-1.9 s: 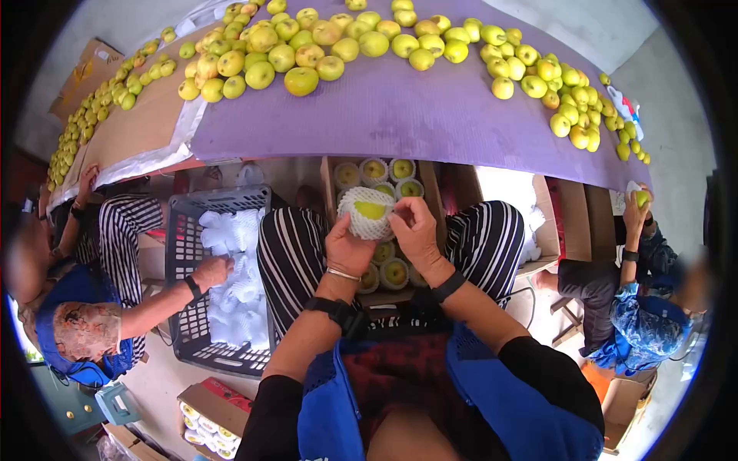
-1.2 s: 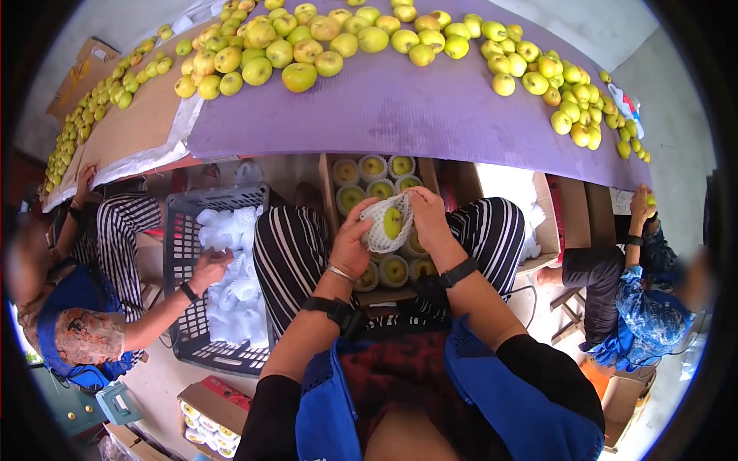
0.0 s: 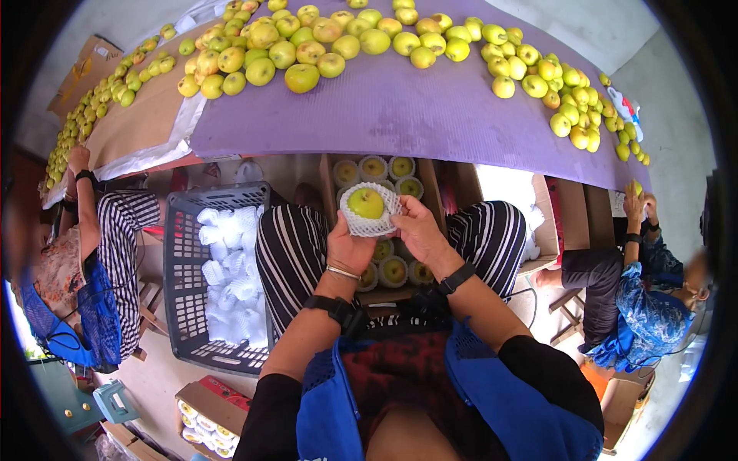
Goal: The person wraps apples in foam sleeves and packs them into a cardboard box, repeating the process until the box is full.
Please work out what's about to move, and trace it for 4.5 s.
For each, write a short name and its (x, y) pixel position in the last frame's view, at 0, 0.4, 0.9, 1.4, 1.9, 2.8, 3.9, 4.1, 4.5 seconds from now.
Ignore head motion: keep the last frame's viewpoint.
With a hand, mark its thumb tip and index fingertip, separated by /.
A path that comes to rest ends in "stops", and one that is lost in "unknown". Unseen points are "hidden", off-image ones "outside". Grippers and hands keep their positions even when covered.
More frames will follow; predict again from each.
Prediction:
green apple in white foam sleeve: (369, 207) (368, 213) (383, 226) (377, 231) (408, 209) (388, 250) (380, 247) stops
left hand: (340, 208)/(362, 196) (337, 208)/(360, 195) (355, 206)/(377, 207) (362, 207)/(374, 210) (332, 205)/(349, 215) (413, 295)/(404, 279) (412, 297)/(405, 283) (414, 296)/(410, 279) (413, 298)/(404, 285)
right hand: (396, 213)/(391, 200) (403, 211)/(404, 196) (392, 227)/(382, 208) (378, 252)/(373, 203) (406, 214)/(410, 189) (379, 253)/(385, 240) (386, 255)/(380, 231) (389, 257)/(382, 234) (385, 261)/(381, 233)

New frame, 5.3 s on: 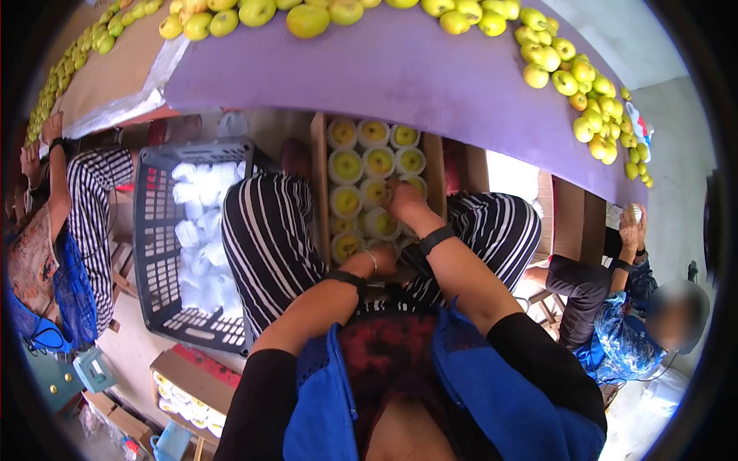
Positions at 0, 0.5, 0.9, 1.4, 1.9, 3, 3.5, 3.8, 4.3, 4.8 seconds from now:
white foam net sleeve: hidden hidden hidden hidden hidden (363, 188) (369, 189) (375, 196) (379, 193) (377, 206)
left hand: (392, 276)/(386, 267) (406, 251)/(395, 246) (400, 250)/(389, 249) (394, 249)/(386, 254) (385, 246)/(379, 253) (352, 195)/(362, 180) (370, 201)/(364, 177) (370, 207)/(376, 185) (364, 200)/(364, 189) (376, 213)/(368, 180)
right hand: (381, 208)/(387, 189) (425, 188)/(425, 173) (569, 175)/(565, 174) (512, 224)/(513, 222) (509, 202)/(511, 197) (387, 203)/(384, 200) (380, 212)/(385, 192) (384, 212)/(384, 193) (402, 197)/(401, 190) (397, 204)/(394, 193)

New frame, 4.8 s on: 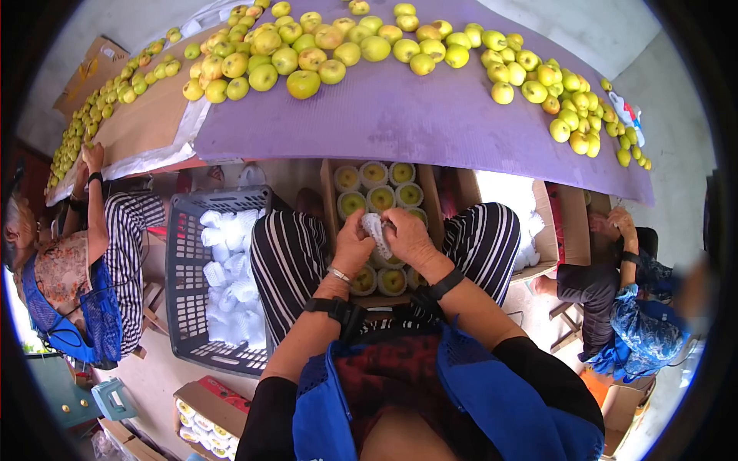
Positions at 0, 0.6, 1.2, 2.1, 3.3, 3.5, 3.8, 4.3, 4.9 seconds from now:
white foam net sleeve: (375, 230) (379, 219) (391, 211) (361, 233) hidden hidden (377, 224) (384, 224) (379, 236)
left hand: (374, 237)/(366, 211) (352, 221)/(358, 204) (376, 232)/(357, 204) (362, 220)/(357, 212) (383, 213)/(378, 236) (375, 211)/(375, 237) (323, 194)/(343, 198) (370, 231)/(375, 204) (375, 238)/(378, 227)
right hand: (390, 226)/(386, 217) (400, 212)/(394, 205) (406, 209)/(400, 205) (363, 259)/(357, 247) (364, 247)/(370, 247) (360, 248)/(364, 242) (366, 238)/(367, 231) (372, 240)/(375, 230) (372, 258)/(375, 246)

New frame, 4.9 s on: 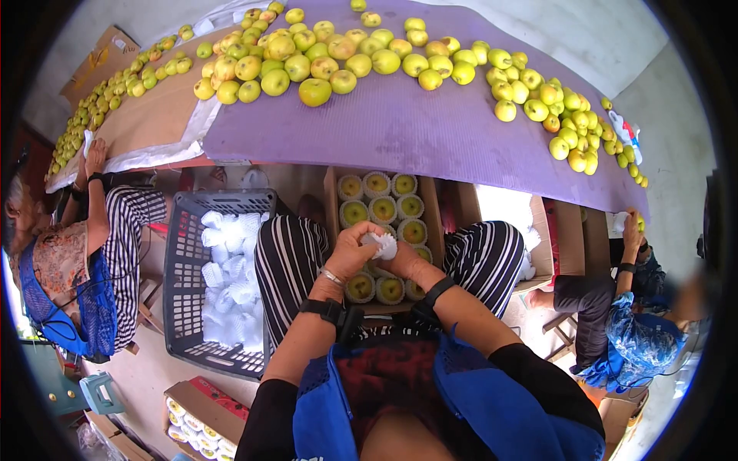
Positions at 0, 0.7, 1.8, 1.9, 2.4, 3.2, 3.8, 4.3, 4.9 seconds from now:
white foam net sleeve: (382, 244) (366, 225) (367, 219) (370, 220) (371, 232) (358, 233) (358, 232) (360, 233) (361, 221)
yellow-green apple with orange blush: (315, 92) (315, 92) (323, 103) (323, 113) (393, 193) (384, 216) (385, 215) (378, 222) (381, 223)
left hand: (379, 245)/(382, 235) (351, 221)/(349, 222) (356, 215)/(352, 217) (358, 216)/(354, 217) (357, 226)/(355, 228) (354, 232)/(349, 236) (354, 233)/(348, 236) (364, 228)/(360, 230) (359, 224)/(356, 221)
right hand: (373, 265)/(377, 254) (378, 182)/(383, 165) (313, 109)/(321, 88) (317, 109)/(315, 99) (412, 194)/(384, 179) (378, 235)/(390, 197) (393, 220)/(381, 206) (385, 220)/(373, 217) (374, 243)/(383, 208)

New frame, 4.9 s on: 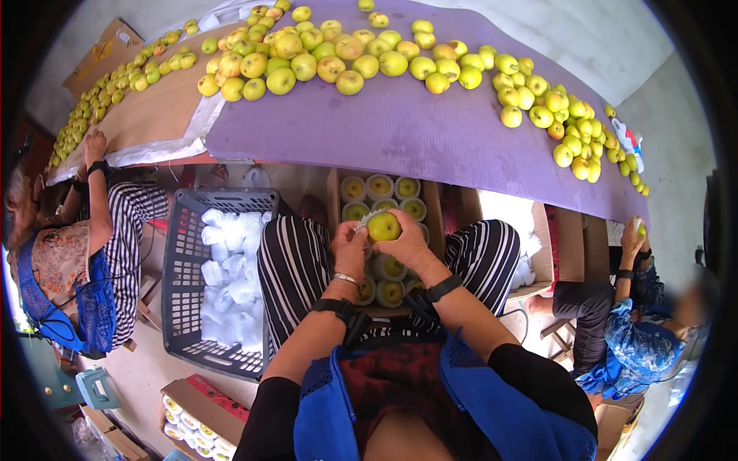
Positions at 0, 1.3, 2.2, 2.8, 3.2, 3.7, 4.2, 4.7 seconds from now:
white foam net sleeve: (364, 225) (379, 228) (376, 230) (379, 231) (385, 231) (388, 232) (386, 240) (378, 221)
yellow-green apple with orange blush: (384, 227) (378, 227) (374, 229) (371, 232) (375, 235) (380, 236) (383, 242) (376, 226)
left hand: (363, 227)/(360, 224) (374, 229)/(369, 216) (369, 232)/(358, 224) (373, 233)/(360, 220) (377, 237)/(367, 221) (376, 234)/(369, 216) (390, 241)/(381, 224) (362, 226)/(374, 218)
right hand: (377, 247)/(387, 212) (402, 227)/(401, 219) (400, 230)/(398, 225) (399, 234)/(396, 225) (406, 223)/(408, 225) (406, 220)/(403, 217) (401, 224)/(399, 212) (373, 253)/(370, 248)

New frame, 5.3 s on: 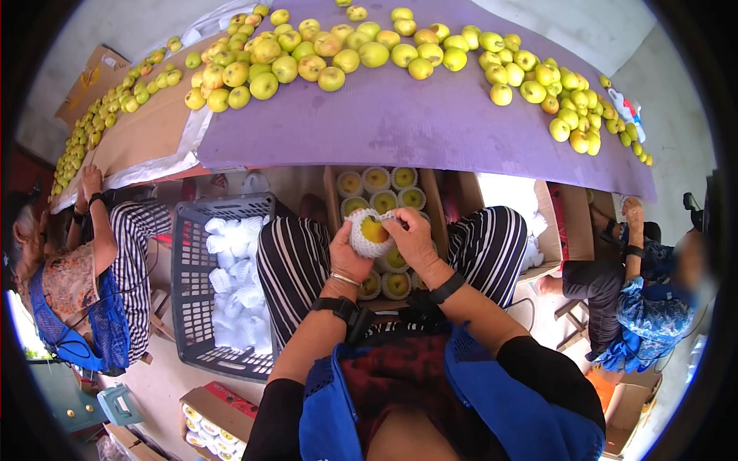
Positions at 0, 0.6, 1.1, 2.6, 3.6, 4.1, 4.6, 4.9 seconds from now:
white foam net sleeve: (369, 234) (377, 240) (372, 241) (380, 236) (380, 228) (373, 276) (366, 275) (366, 276)
yellow-green apple with orange blush: (371, 232) (378, 239) (374, 240) (384, 236) (384, 228) (375, 275) (365, 272) (365, 272)
left hand: (348, 222)/(364, 210) (358, 223)/(373, 214) (350, 222)/(372, 216) (326, 216)/(330, 211) (363, 246)/(365, 252) (348, 212)/(349, 229) (354, 204)/(360, 227) (351, 203)/(356, 224)
right hand: (386, 224)/(391, 217) (393, 210)/(389, 219) (390, 216)/(385, 221) (383, 233)/(389, 219) (383, 221)/(384, 217) (372, 275)/(369, 260) (368, 264)/(353, 253) (366, 272)/(356, 256)

